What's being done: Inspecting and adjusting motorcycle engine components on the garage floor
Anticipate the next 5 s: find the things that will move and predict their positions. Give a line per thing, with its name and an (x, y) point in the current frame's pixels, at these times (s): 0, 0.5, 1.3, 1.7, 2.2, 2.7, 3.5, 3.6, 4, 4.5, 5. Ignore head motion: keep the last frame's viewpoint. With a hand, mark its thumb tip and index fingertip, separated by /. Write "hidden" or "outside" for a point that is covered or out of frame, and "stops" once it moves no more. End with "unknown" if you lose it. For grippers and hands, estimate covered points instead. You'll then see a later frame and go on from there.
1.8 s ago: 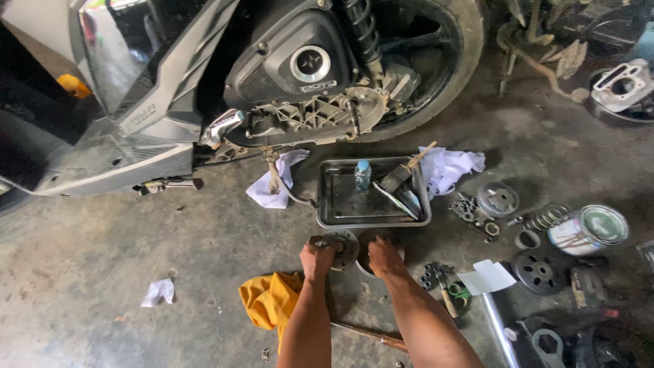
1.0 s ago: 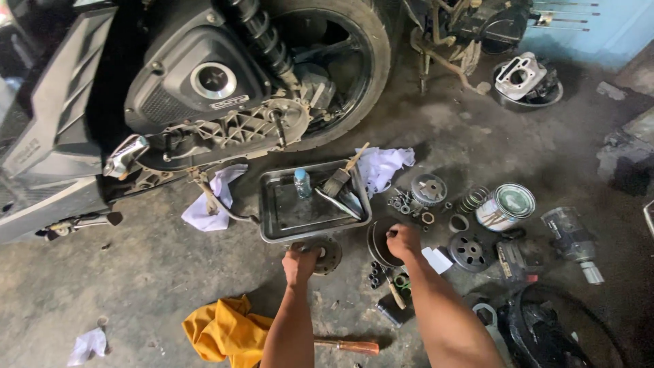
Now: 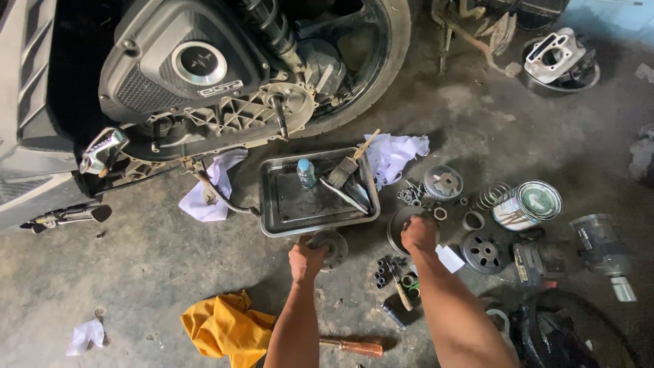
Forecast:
dark steel double-disc pulley: (408, 229) (400, 229) (399, 232) (405, 224) (411, 219) (413, 214) (409, 217) (409, 219) (408, 215) (408, 218) (416, 223)
right hand: (405, 224)/(411, 224) (399, 228)/(403, 226) (401, 226)/(399, 223) (416, 215)/(421, 216) (425, 217)/(420, 213) (426, 209)/(422, 208) (415, 196)/(419, 207) (404, 195)/(420, 201) (414, 208)/(427, 204) (427, 221)/(429, 221) (433, 215)/(437, 223)

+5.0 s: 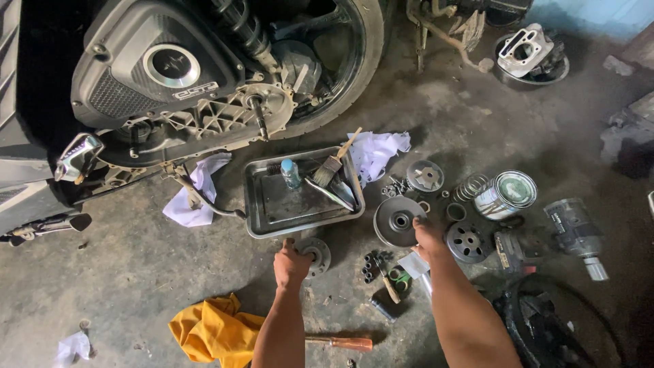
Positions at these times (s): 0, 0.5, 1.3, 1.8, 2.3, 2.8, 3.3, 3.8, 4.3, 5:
small wooden-handled screwdriver: (388, 283) (388, 283) (388, 283) (388, 283) (388, 283) (388, 283) (388, 283) (380, 266) (380, 264) (341, 254)
left hand: (308, 257)/(294, 244) (308, 250)/(291, 242) (304, 251)/(290, 243) (297, 240)/(291, 249) (304, 251)/(299, 245) (297, 253)/(296, 247) (293, 251)/(291, 247) (302, 258)/(298, 251) (305, 270)/(293, 257) (327, 263)/(303, 239)
right hand: (416, 212)/(421, 219) (414, 202)/(424, 199) (318, 245)/(336, 236) (315, 261)/(320, 240) (325, 263)/(321, 243) (322, 273)/(320, 258) (327, 271)/(327, 255) (378, 265)/(380, 258) (382, 277)/(385, 270) (348, 263)/(346, 251)

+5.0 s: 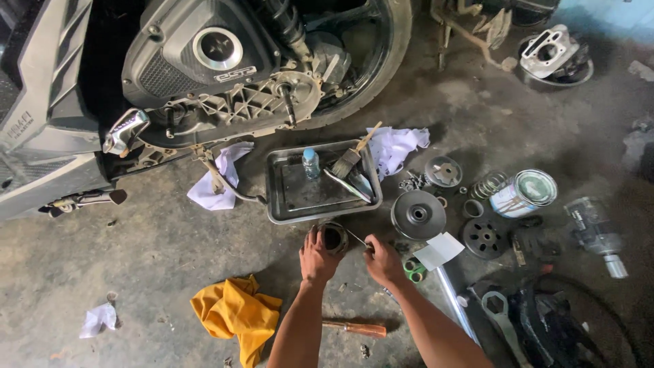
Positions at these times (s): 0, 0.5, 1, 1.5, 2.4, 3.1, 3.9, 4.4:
small wooden-handled screwdriver: (363, 242) (353, 237) (350, 235) (346, 232) (342, 230) (332, 228) stops
left hand: (347, 252)/(324, 228) (339, 256)/(318, 229) (336, 257)/(311, 236) (330, 265)/(319, 237) (330, 264)/(328, 238) (331, 263)/(329, 237) (327, 262)/(326, 237) (326, 262)/(322, 235)
right hand: (367, 254)/(365, 242) (356, 248)/(352, 238) (355, 241)/(352, 236) (352, 231)/(351, 236) (348, 224)/(356, 236) (342, 230)/(344, 232) (353, 232)/(355, 231) (340, 227)/(345, 225)

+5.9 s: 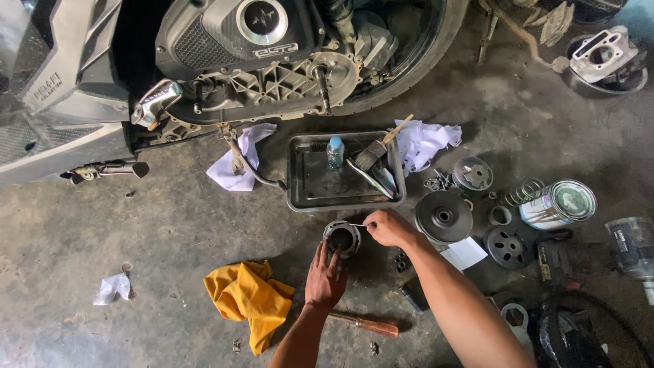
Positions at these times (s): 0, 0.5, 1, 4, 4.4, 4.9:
small wooden-handled screwdriver: (364, 226) (348, 225) (344, 224) hidden hidden hidden
left hand: (345, 267)/(339, 245) (348, 252)/(343, 230) (346, 252)/(345, 230) (345, 252)/(345, 230) (347, 251)/(347, 232) (348, 252)/(349, 233)
right hand: (371, 228)/(366, 225) (360, 224)/(361, 224) (358, 224)/(361, 221) (352, 223)/(352, 213) (350, 229)/(352, 224) (357, 225)/(363, 222)

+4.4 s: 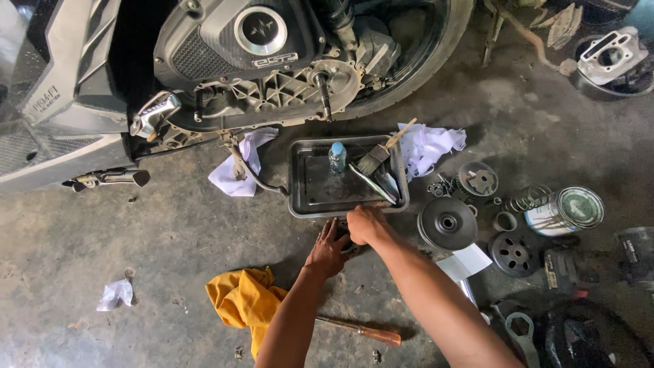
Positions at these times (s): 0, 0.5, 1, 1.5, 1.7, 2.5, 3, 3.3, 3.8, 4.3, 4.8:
small wooden-handled screwdriver: hidden hidden hidden hidden hidden (359, 234) (366, 252) (372, 254) (365, 249) (357, 240) (358, 242)
right hand: (354, 233)/(356, 227) (361, 230)/(366, 226) (364, 231)/(365, 225) (359, 230)/(362, 228) (358, 228)/(362, 229) (364, 232)/(372, 240) (365, 242)/(364, 238) (365, 241)/(366, 235) (361, 240)/(360, 238) (357, 252)/(356, 234) (358, 245)/(356, 232)

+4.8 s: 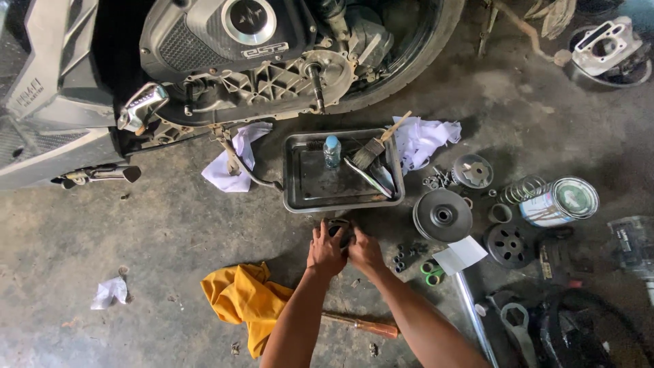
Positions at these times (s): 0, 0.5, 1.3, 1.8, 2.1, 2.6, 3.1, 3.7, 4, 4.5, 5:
small wooden-handled screwdriver: (353, 237) (359, 237) (354, 229) (348, 230) (346, 229) (352, 235) (352, 225) (353, 214) stops
right hand: (353, 240)/(350, 227) (357, 237)/(354, 229) (357, 233)/(353, 229) (356, 233)/(353, 229) (355, 232)/(351, 232) (354, 237)/(349, 232) (355, 241)/(346, 232) (351, 224)/(348, 220) (351, 226)/(348, 222) stops

